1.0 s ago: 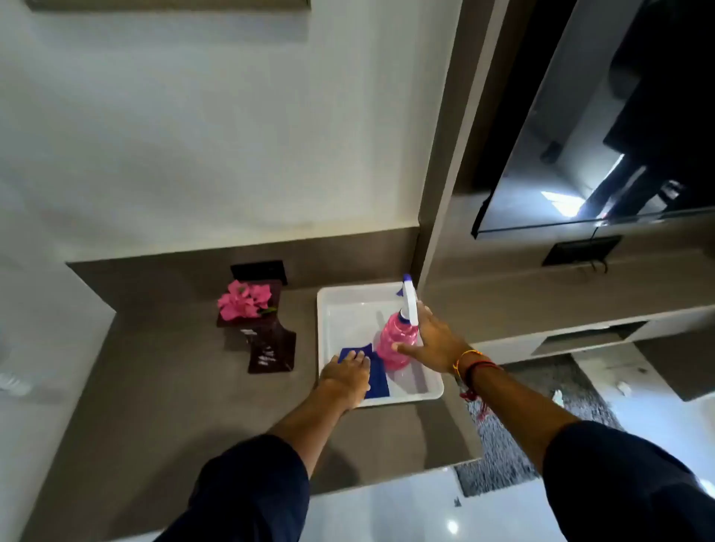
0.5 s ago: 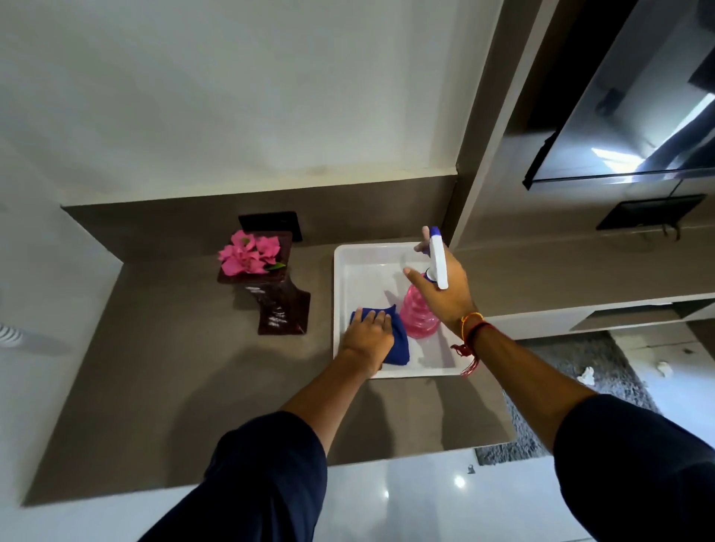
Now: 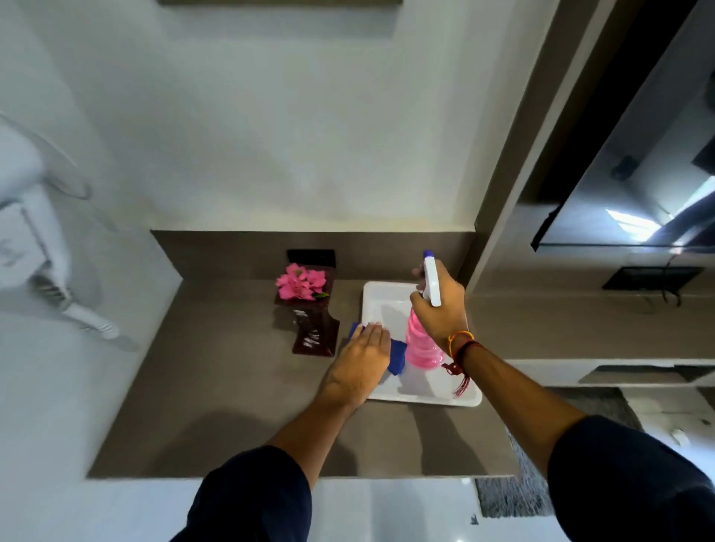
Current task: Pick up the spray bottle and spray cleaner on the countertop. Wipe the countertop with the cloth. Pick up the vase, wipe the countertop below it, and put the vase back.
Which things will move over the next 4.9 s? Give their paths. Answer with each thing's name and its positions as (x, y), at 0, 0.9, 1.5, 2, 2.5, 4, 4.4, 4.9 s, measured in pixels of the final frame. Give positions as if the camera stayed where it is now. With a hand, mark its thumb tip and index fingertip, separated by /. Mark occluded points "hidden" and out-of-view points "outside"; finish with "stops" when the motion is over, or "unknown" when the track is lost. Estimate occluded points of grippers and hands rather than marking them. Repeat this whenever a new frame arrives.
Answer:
pink spray bottle: (426, 330) (359, 412) (434, 336) (439, 341) stops
blue cloth: (385, 351) (294, 391) (330, 368) (337, 364) (320, 354) (314, 348) (309, 363) (284, 318)
left hand: (372, 356)/(381, 324) (288, 404)/(284, 378) (318, 373)/(323, 342) (321, 370)/(327, 339) (301, 360)/(301, 348) (322, 374)/(313, 330) (312, 385)/(310, 353) (304, 327)/(274, 315)
right hand: (417, 292)/(419, 273) (336, 358)/(338, 346) (433, 309)/(439, 288) (434, 326)/(460, 242) (321, 299)/(339, 258) (316, 303)/(325, 261) stops

